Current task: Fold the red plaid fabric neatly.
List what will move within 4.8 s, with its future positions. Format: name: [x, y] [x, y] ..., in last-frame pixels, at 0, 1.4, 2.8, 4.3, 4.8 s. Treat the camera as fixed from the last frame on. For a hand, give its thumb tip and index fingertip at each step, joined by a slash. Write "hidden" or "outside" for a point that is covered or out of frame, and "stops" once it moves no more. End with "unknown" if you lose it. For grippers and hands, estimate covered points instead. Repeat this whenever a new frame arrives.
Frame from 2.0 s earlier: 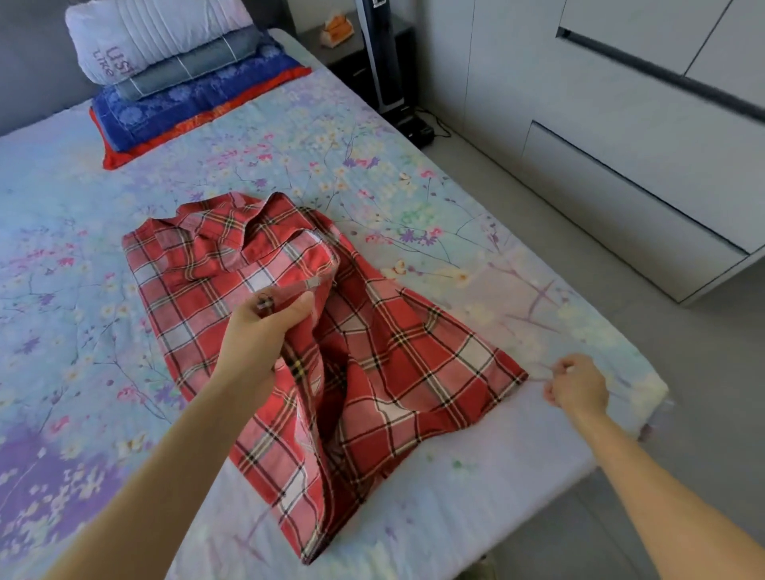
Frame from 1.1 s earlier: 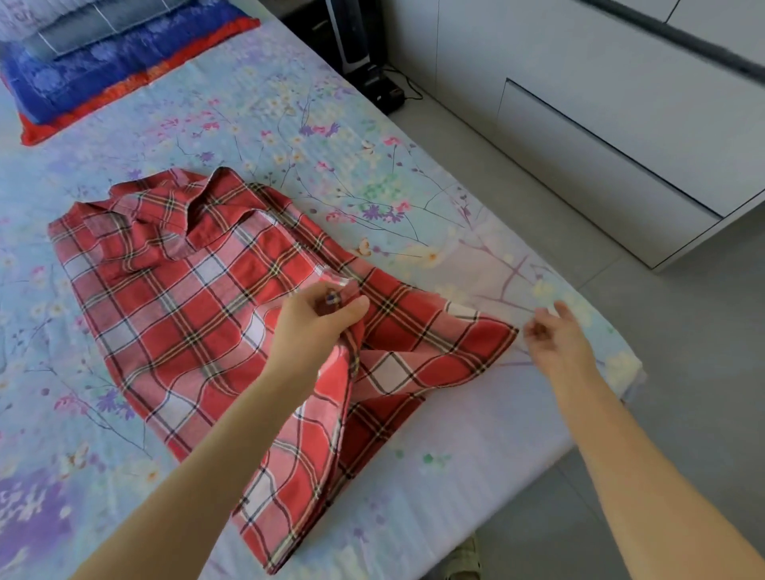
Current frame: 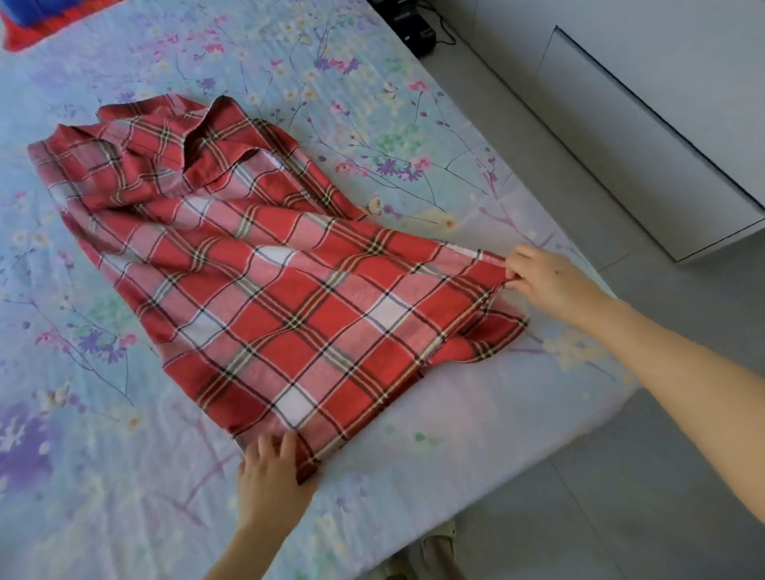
red plaid fabric: [281, 287] [74, 223] hidden hidden hidden
left hand: [326, 502]/[295, 457] outside unknown
right hand: [509, 288]/[516, 284] [485, 192]/[456, 168] unknown

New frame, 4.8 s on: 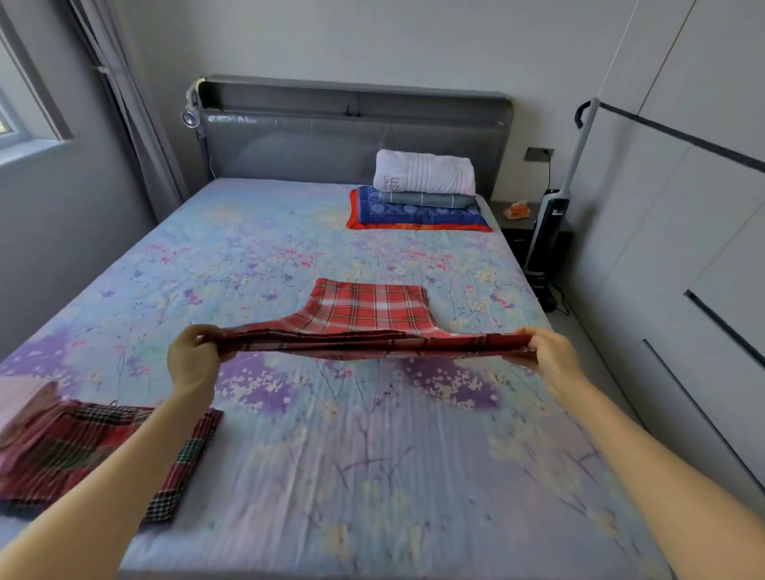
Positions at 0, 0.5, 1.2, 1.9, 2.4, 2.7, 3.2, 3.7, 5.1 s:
red plaid fabric: [371, 329] [388, 512] [364, 443] [374, 414] [377, 403] [377, 416] [381, 398] [376, 404] [375, 415]
left hand: [212, 361]/[227, 344] outside [278, 431]/[277, 427] [362, 377]/[359, 384] [381, 356]/[378, 354] [398, 380]/[395, 385] [369, 365]/[351, 368] [300, 347]/[299, 350] [318, 350]/[311, 354]
right hand: [530, 348]/[511, 339] [592, 551]/[586, 563] [458, 418]/[459, 419] [416, 358]/[425, 362] [413, 379]/[412, 380] [419, 404]/[423, 398] [438, 359]/[451, 363] [442, 350]/[447, 349] [422, 360]/[434, 359]

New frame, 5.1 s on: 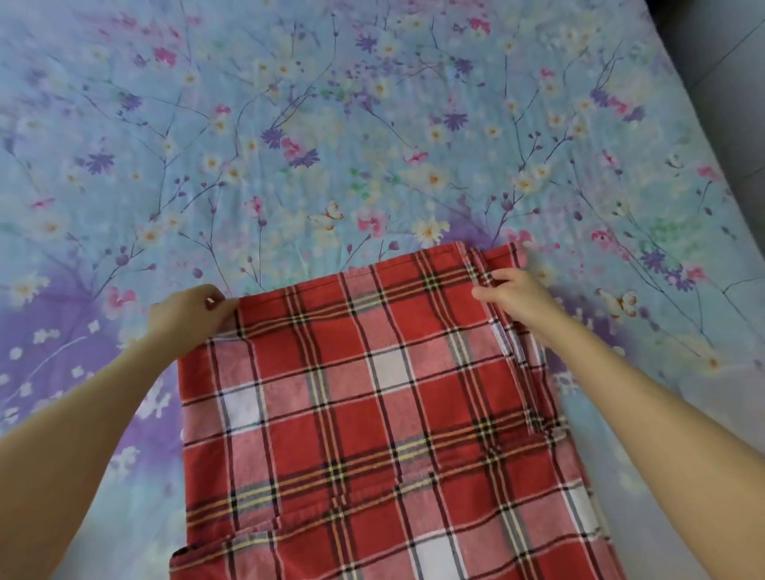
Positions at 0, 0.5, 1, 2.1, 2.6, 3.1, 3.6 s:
red plaid fabric: [382, 425] [389, 404] [391, 455] [393, 452] [386, 461] [389, 444] [388, 417]
left hand: [235, 295]/[223, 304] [234, 285]/[208, 298] [267, 397]/[240, 399] [266, 380]/[241, 373] [248, 518]/[248, 495] [199, 461]/[186, 456] [226, 304]/[228, 295]
right hand: [470, 292]/[489, 276] [509, 255]/[518, 251] [491, 397]/[498, 387] [486, 335]/[487, 321] [545, 405]/[532, 391] [520, 374]/[515, 361] [509, 265]/[481, 254]

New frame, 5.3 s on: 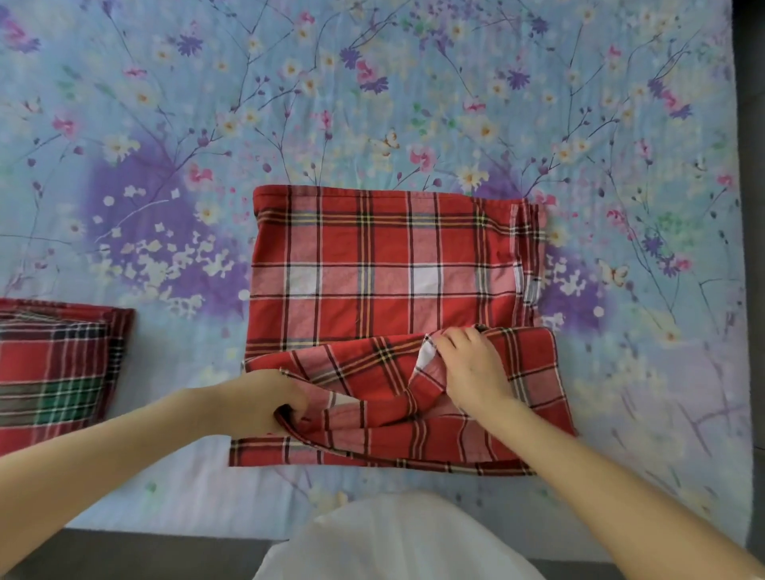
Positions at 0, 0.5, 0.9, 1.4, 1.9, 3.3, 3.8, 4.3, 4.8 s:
red plaid fabric: [400, 329] [402, 347] [404, 339] [400, 320] [395, 327] [389, 424] [388, 362] [388, 355] [384, 348]
left hand: [284, 433]/[281, 425] [248, 375]/[249, 384] [241, 251]/[241, 248] [265, 199]/[267, 189] [265, 203]/[266, 189] [219, 500]/[214, 510] [216, 325]/[224, 324] [235, 316]/[231, 327] [358, 338]/[350, 306]
right hand: [458, 391]/[443, 367] [558, 304]/[545, 288] [578, 219]/[587, 223] [487, 287]/[483, 273] [484, 354]/[461, 351] [545, 536]/[560, 536] [561, 341]/[550, 350] [518, 364]/[528, 377] [534, 364]/[536, 375]

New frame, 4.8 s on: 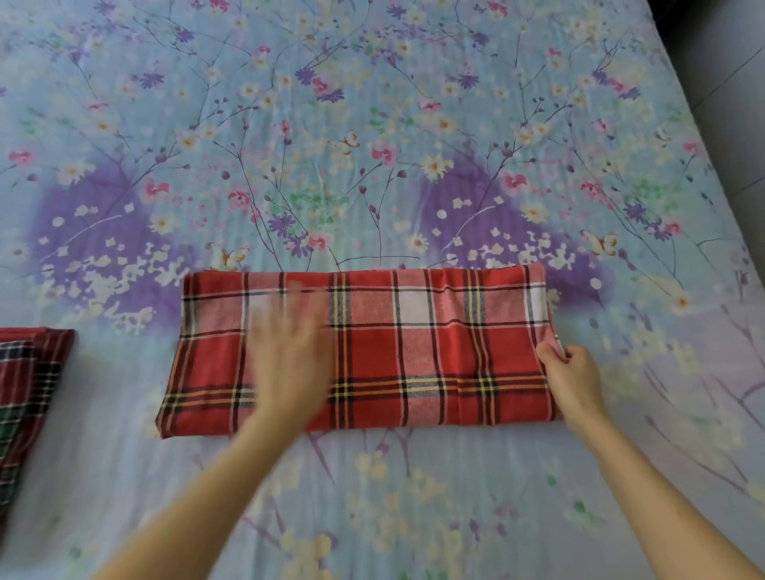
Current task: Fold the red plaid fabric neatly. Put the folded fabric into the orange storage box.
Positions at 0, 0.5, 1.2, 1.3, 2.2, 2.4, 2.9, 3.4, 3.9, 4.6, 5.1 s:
red plaid fabric: [365, 350] [325, 349] [293, 357] [278, 357] [185, 364] [179, 377] outside hidden outside outside outside
left hand: [324, 323]/[313, 290] [371, 338]/[389, 332] [324, 394]/[331, 355] [312, 386]/[322, 355] [155, 403]/[180, 441] [147, 412]/[170, 431] outside unknown
right hand: [535, 342]/[541, 356] [417, 359]/[413, 277] [358, 366]/[372, 344] [315, 375]/[349, 334] [222, 362]/[280, 309] [212, 382]/[259, 378] [82, 451]/[162, 428] outside outside outside outside

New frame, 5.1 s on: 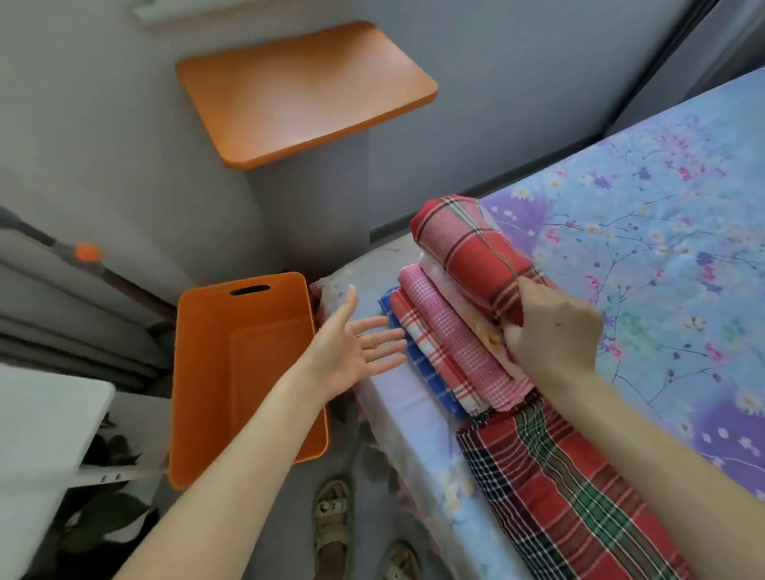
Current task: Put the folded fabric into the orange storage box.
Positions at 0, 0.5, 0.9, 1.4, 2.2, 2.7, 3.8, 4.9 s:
red plaid fabric: [480, 257] [258, 334] [251, 328] [258, 337] stops
pale pink folded cloth: [466, 313] [466, 313] hidden hidden [498, 291] [475, 277] [267, 410] [269, 374]
left hand: [360, 289]/[392, 321] [221, 338]/[222, 335] [225, 336]/[219, 330] [251, 348]/[254, 331] [459, 246]/[429, 257] [443, 251]/[429, 247] [226, 429]/[218, 421] [420, 284]/[411, 292]
right hand: [509, 314]/[525, 306] [296, 366]/[288, 345] [278, 359]/[267, 338] [286, 358]/[280, 341] [527, 341]/[524, 359] [512, 335]/[518, 355] [306, 403]/[311, 400] [509, 360]/[524, 367]

